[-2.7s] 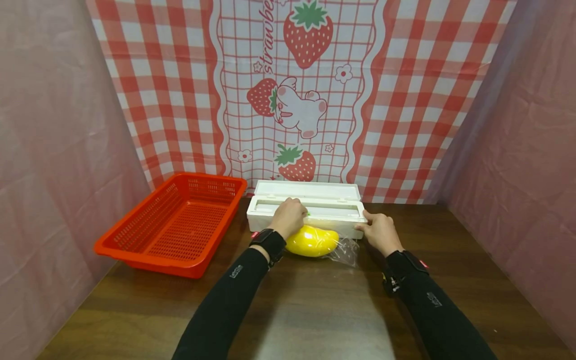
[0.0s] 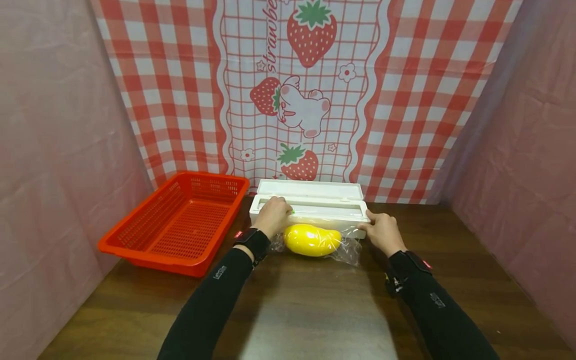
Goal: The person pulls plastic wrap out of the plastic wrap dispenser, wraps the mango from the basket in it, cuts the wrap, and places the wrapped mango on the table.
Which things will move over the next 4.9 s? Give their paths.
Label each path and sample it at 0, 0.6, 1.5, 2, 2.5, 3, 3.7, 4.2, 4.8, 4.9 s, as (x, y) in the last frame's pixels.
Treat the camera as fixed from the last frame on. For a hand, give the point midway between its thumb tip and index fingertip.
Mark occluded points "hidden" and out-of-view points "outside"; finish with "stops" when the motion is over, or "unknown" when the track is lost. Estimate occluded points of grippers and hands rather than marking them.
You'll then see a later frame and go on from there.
green slide cutter: (292, 212) (289, 212) (283, 212) (281, 212) (280, 211) (280, 211) (277, 211) (275, 211) (268, 210) (267, 210)
left hand: (294, 215) (294, 213) (288, 212) (287, 212) (285, 213) (285, 212) (283, 212) (280, 211) (271, 211) (270, 211)

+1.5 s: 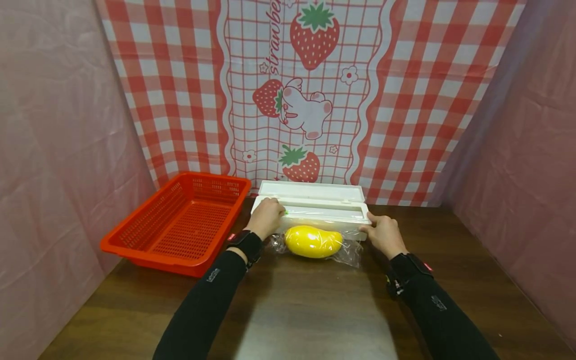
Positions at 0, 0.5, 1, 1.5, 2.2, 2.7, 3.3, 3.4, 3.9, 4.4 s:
green slide cutter: (284, 213) (282, 213) (282, 212) (281, 213) (279, 212) (276, 213) (269, 212) (268, 212) (265, 211) (261, 211)
left hand: (290, 213) (288, 213) (287, 214) (286, 214) (284, 213) (281, 212) (272, 212) (271, 212) (268, 213) (265, 211)

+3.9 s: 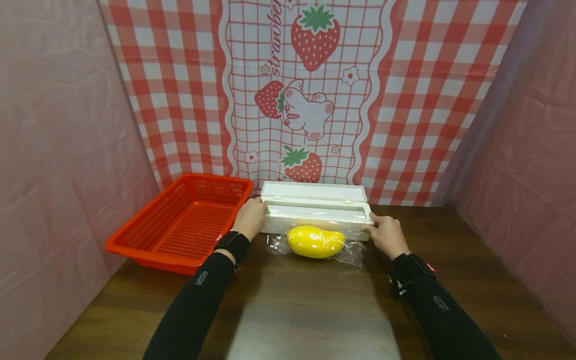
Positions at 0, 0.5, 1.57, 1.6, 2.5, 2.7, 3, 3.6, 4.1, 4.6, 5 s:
yellow mango: (316, 242) (316, 242) (316, 242) (316, 242) (316, 242) (316, 242) (316, 242) (316, 240) (314, 243) (313, 250) (313, 256)
clear plastic wrap sheet: (319, 244) (319, 244) (319, 244) (319, 244) (319, 244) (319, 244) (319, 244) (317, 240) (314, 243) (313, 250) (313, 256)
left hand: (270, 214) (268, 212) (263, 211) (263, 211) (276, 210) (293, 209) (313, 224) (314, 237) (312, 243) (312, 251) (312, 254)
right hand: (371, 218) (371, 218) (370, 218) (370, 218) (371, 229) (363, 223) (342, 224) (328, 237) (326, 244) (325, 253) (323, 254)

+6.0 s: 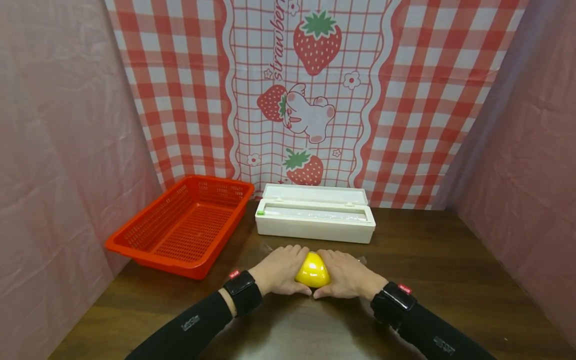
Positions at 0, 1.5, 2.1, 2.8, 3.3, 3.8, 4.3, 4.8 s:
yellow mango: (313, 270) (320, 253) (318, 246) (310, 249) (307, 256) (308, 262) (310, 268) (310, 273)
clear plastic wrap sheet: (313, 269) (309, 251) (307, 244) (299, 245) (302, 253) (306, 261) (310, 268) (310, 273)
left hand: (315, 271) (277, 248) (305, 259) (314, 252) (309, 243) (311, 250) (315, 263) (316, 278)
right hand: (318, 274) (330, 258) (324, 252) (318, 256) (316, 263) (316, 267) (317, 271) (316, 276)

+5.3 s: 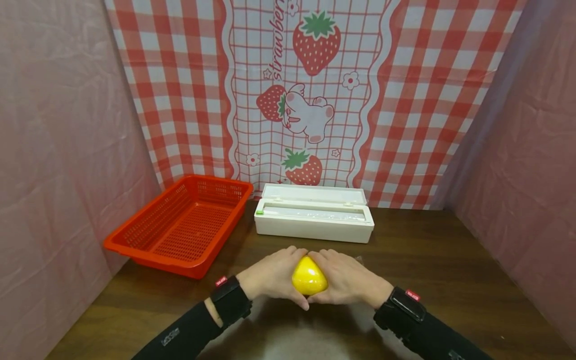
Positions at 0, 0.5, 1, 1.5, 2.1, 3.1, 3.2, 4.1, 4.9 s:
yellow mango: (310, 276) (308, 279) (310, 275) (313, 271) (309, 257) (307, 251) (308, 253) (312, 257) (317, 266)
clear plastic wrap sheet: (310, 276) (308, 279) (310, 275) (314, 270) (325, 255) (319, 248) (320, 249) (319, 254) (319, 264)
left hand: (315, 279) (313, 284) (314, 278) (312, 272) (309, 261) (309, 257) (310, 259) (313, 263) (316, 271)
right hand: (313, 276) (311, 281) (314, 274) (326, 256) (359, 231) (344, 243) (343, 242) (340, 238) (341, 237)

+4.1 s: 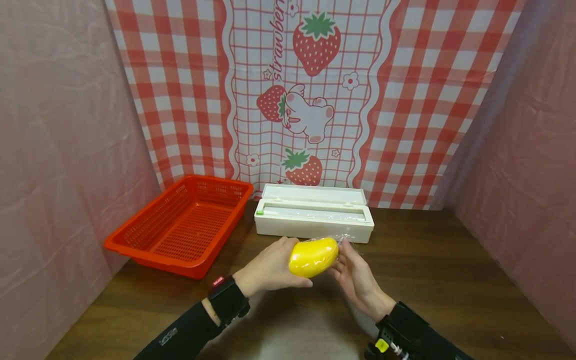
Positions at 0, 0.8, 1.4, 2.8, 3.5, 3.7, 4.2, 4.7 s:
yellow mango: (312, 257) (317, 266) (316, 272) (313, 279) (313, 277) (312, 273) (311, 265) (308, 261)
clear plastic wrap sheet: (320, 254) (319, 264) (318, 271) (313, 279) (313, 277) (312, 273) (311, 265) (308, 261)
left hand: (313, 263) (316, 271) (317, 275) (317, 282) (317, 279) (317, 274) (314, 264) (310, 258)
right hand: (340, 238) (341, 237) (332, 248) (315, 279) (316, 277) (316, 272) (318, 267) (315, 260)

